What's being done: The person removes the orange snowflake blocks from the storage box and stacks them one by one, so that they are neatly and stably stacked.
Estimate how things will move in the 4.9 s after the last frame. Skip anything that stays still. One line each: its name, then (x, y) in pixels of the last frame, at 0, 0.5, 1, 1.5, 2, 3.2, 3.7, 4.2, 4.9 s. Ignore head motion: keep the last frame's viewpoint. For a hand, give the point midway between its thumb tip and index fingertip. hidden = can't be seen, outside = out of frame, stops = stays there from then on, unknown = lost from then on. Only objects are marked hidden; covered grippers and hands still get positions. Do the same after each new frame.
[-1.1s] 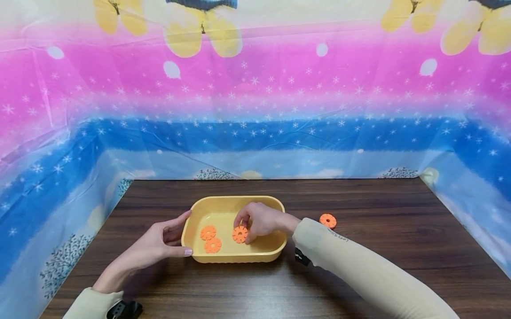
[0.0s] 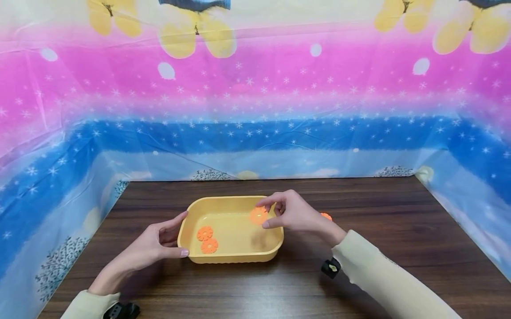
orange snowflake block: (259, 215) (290, 211) (316, 212) (325, 216) stops
right hand: (255, 214) (284, 210) (308, 210) (318, 214) (319, 215) (318, 216) (317, 216) (318, 216) (291, 206)

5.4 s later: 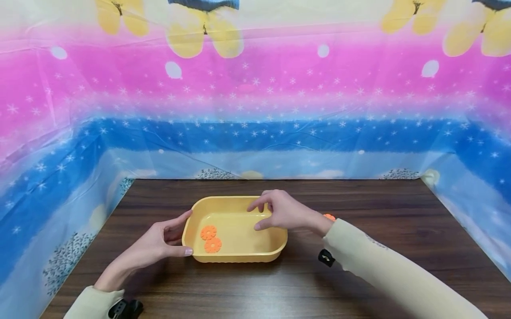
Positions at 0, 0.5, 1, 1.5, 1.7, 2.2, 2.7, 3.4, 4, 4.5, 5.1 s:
right hand: (247, 217) (230, 214) (212, 221) (208, 225) (207, 227) (208, 230) (209, 231) (208, 234) (209, 233) (209, 235) (210, 226)

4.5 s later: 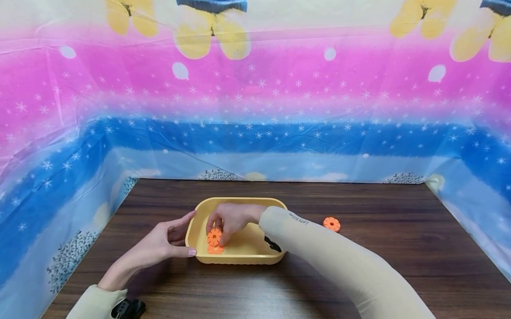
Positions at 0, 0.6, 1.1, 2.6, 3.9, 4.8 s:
orange snowflake block: (215, 237) (217, 227) (244, 217) (333, 218) (332, 223) (332, 223)
right hand: (212, 235) (214, 227) (239, 217) (323, 217) (324, 221) (324, 221)

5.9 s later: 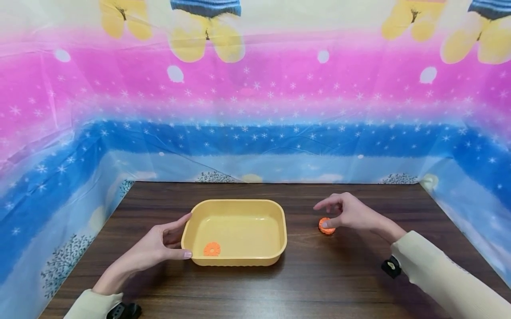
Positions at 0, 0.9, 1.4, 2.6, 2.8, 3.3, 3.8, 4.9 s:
right hand: (310, 214) (248, 223) (225, 232) (211, 238) stops

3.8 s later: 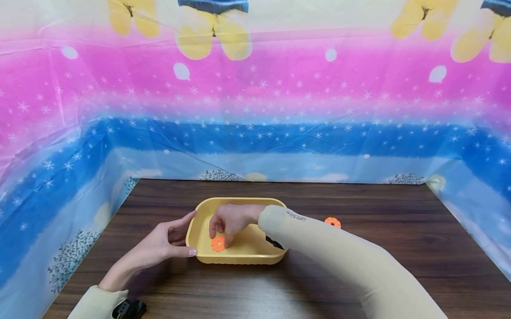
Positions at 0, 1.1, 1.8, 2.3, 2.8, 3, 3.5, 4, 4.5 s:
orange snowflake block: (219, 243) (220, 240) (226, 231) (239, 227) (254, 224) (262, 223) (283, 221) (304, 219) (326, 217)
right hand: (217, 239) (217, 237) (222, 228) (234, 225) (248, 222) (256, 221) (277, 219) (297, 217) (317, 215)

